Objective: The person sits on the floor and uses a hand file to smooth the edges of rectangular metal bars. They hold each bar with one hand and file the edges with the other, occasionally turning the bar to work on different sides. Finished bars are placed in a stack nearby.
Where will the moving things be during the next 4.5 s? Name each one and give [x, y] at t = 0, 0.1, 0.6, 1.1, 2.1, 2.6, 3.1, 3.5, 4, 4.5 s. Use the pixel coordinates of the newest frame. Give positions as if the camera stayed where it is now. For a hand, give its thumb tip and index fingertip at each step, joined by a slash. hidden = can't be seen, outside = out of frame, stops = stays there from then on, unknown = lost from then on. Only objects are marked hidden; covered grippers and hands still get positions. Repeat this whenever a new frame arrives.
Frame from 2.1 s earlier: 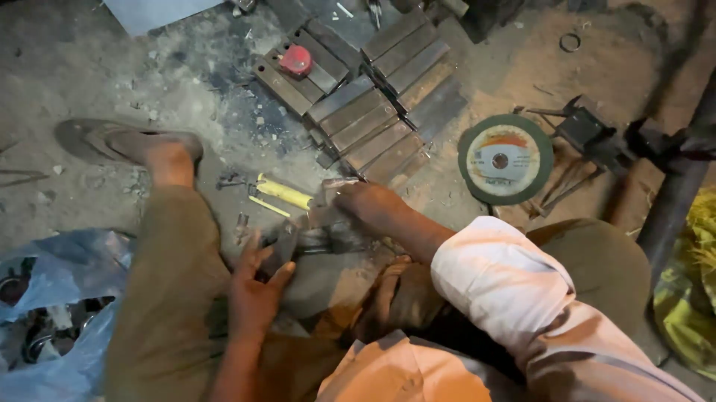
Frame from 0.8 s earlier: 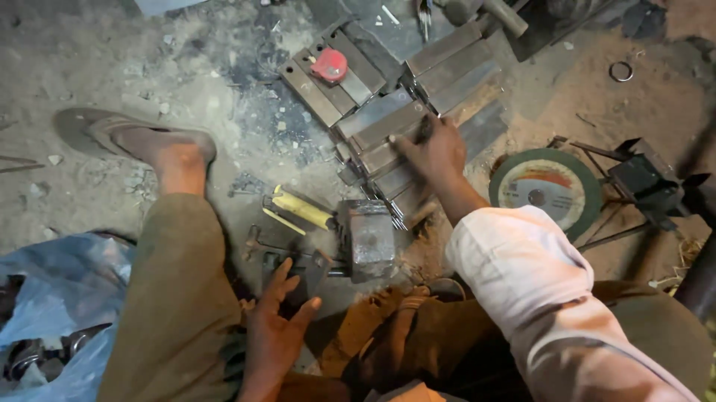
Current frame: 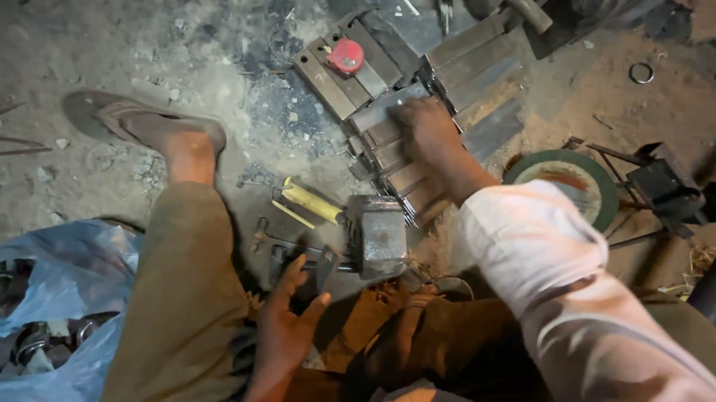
flat metal bar with holes: [326, 268] [327, 266] [333, 270] [329, 270] [373, 225] stops
rectangular steel bar: [387, 132] [385, 132] [385, 138] [399, 108] stops
left hand: [327, 297]/[304, 259] [329, 297]/[305, 260] [332, 300]/[307, 262] [329, 303]/[308, 267] outside unknown
right hand: [408, 132]/[394, 109] [404, 140]/[390, 116] [403, 146]/[384, 121] [405, 154]/[400, 128] [471, 287]/[472, 268] [528, 286]/[530, 264] outside [634, 395]/[610, 320] [547, 176]/[533, 155] [524, 208]/[520, 195]

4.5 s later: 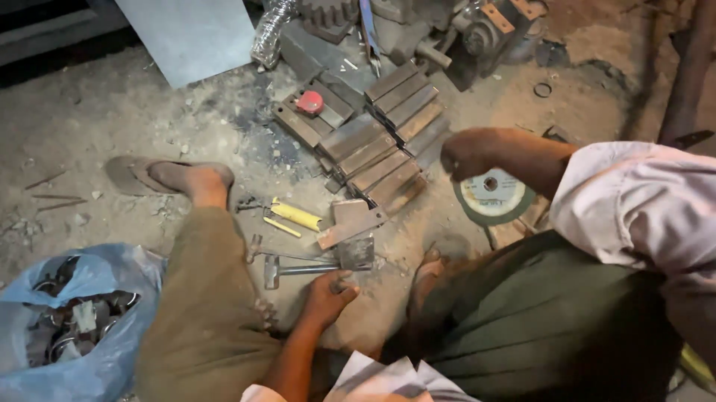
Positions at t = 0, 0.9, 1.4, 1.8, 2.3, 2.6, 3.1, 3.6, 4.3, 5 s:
left hand: [355, 290]/[351, 275] [358, 300]/[352, 284] [362, 305]/[356, 287] [365, 306]/[359, 289] [365, 308]/[360, 290] [365, 307]/[359, 289] [365, 308]/[360, 290] [367, 309]/[361, 291] [364, 292]/[357, 273] [357, 259]/[348, 237]
right hand: [458, 180]/[455, 173] [512, 159]/[513, 150] [492, 164]/[488, 156] [492, 164]/[488, 154] [494, 159]/[490, 150] [496, 153]/[492, 146] [495, 153]/[490, 148] [496, 152]/[491, 147] [471, 154]/[465, 143] [359, 238]/[354, 221]

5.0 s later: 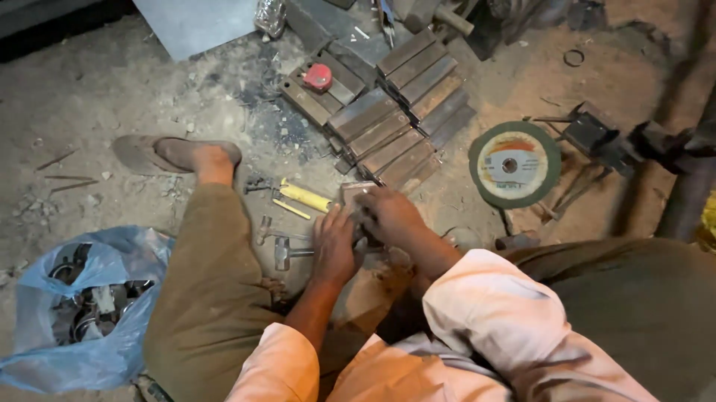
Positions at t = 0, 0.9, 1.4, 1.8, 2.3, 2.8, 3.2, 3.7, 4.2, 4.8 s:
flat metal bar with holes: [356, 209] [370, 211] [365, 204] [365, 204] [365, 204] [365, 204] [354, 196] [363, 192] [369, 190] [357, 191]
left hand: [362, 241]/[353, 218] [356, 238]/[348, 204] [371, 243]/[360, 204] [370, 241]/[355, 197] [382, 134]/[362, 91] [350, 202]/[321, 168] [331, 204]/[335, 201] [340, 198]/[320, 184] [350, 203]/[334, 177] [474, 152]/[475, 151]
right hand: [364, 220]/[360, 202] [380, 226]/[385, 183] [374, 227]/[377, 184] [379, 221]/[384, 176] [384, 130]/[421, 68] [377, 187]/[378, 175] [383, 182]/[385, 190] [422, 119]/[424, 123] [416, 52]/[442, 43] [405, 56]/[408, 20]

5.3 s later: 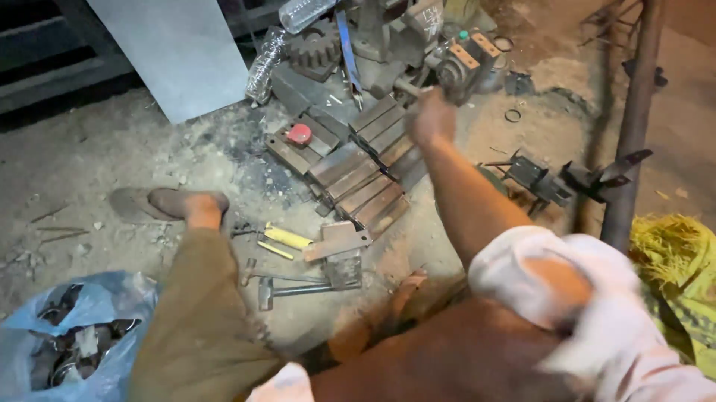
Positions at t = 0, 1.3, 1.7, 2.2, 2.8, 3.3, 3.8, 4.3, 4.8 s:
flat metal bar with holes: [337, 245] [337, 245] [338, 258] [323, 252] [305, 262] [332, 268] stops
rectangular steel bar: [373, 114] [374, 135] [375, 128] [361, 212] [333, 269] [334, 272] [337, 275] [338, 274] hidden
left hand: [580, 353]/[589, 324] [322, 298]/[312, 279] [315, 288]/[298, 280] [301, 266]/[306, 264] [271, 276]/[277, 272] [315, 285]/[304, 264] [309, 293]/[299, 265] [307, 291]/[301, 269] [306, 295]/[287, 268]
right hand: [419, 107]/[426, 103] [386, 127]/[385, 125] [388, 134]/[384, 132] [372, 215]/[374, 205] [359, 270]/[353, 258] [370, 269]/[362, 250] [372, 268]/[365, 249] [372, 270]/[365, 252] [372, 272]/[371, 261]

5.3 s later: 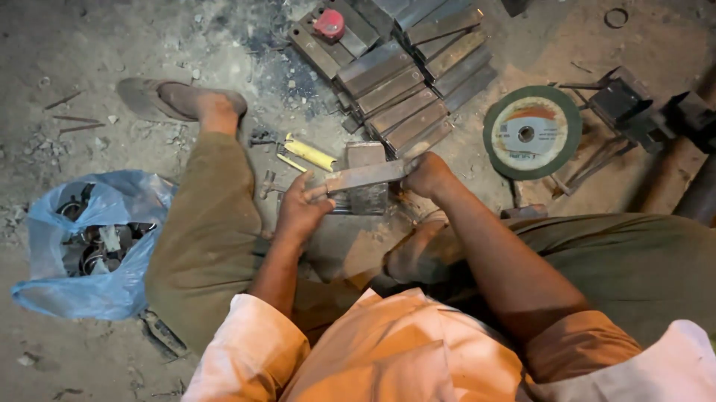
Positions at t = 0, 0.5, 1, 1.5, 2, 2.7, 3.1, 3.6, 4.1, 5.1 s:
flat metal bar with holes: [365, 175] [363, 175] [365, 176] [366, 176] [366, 177] [361, 177] [361, 175] [380, 168] stops
left hand: [331, 205]/[312, 174] [333, 205]/[310, 172] [335, 184]/[336, 175] [339, 187]/[336, 174] [338, 190]/[335, 170] [339, 211]/[335, 190] [340, 197]/[318, 167] [376, 179]/[378, 161] stops
right hand: [402, 185]/[405, 171] [398, 185]/[405, 164] [402, 181]/[396, 158] [401, 182]/[398, 158] [403, 186]/[400, 158] [403, 187]/[407, 177] [416, 164]/[416, 162] [409, 170]/[405, 162] [401, 166]/[403, 159] [400, 167]/[399, 164]

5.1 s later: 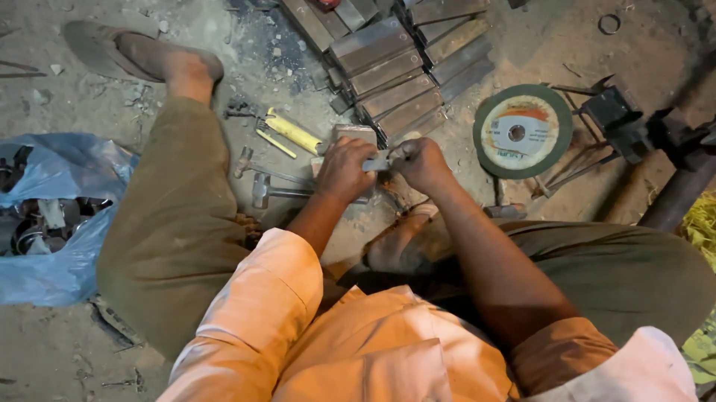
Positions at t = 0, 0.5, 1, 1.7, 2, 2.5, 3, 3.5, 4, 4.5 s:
flat metal bar with holes: [371, 163] [371, 163] [369, 162] [372, 163] [371, 161] [374, 163] [368, 165] [371, 165] [380, 167] [295, 171]
thin metal scriber: [396, 157] [396, 157] [389, 159] [393, 149] [394, 146] [396, 149] [414, 139] [433, 129] [453, 119] hidden
left hand: [370, 169]/[374, 153] [368, 169]/[374, 154] [365, 167]/[374, 150] [364, 164]/[376, 153] [369, 165]/[375, 153] [371, 168]/[375, 153] [366, 156]/[375, 153] [362, 165]/[377, 156] [364, 178]/[378, 160] [300, 194]/[288, 162]
right hand: [394, 163]/[392, 160] [392, 163]/[392, 157] [389, 160]/[386, 154] [390, 151]/[400, 147] [392, 152]/[396, 149] [392, 156]/[396, 154] [388, 156]/[392, 155] [390, 163]/[388, 160] [448, 119]/[448, 116] [371, 176]/[368, 146]

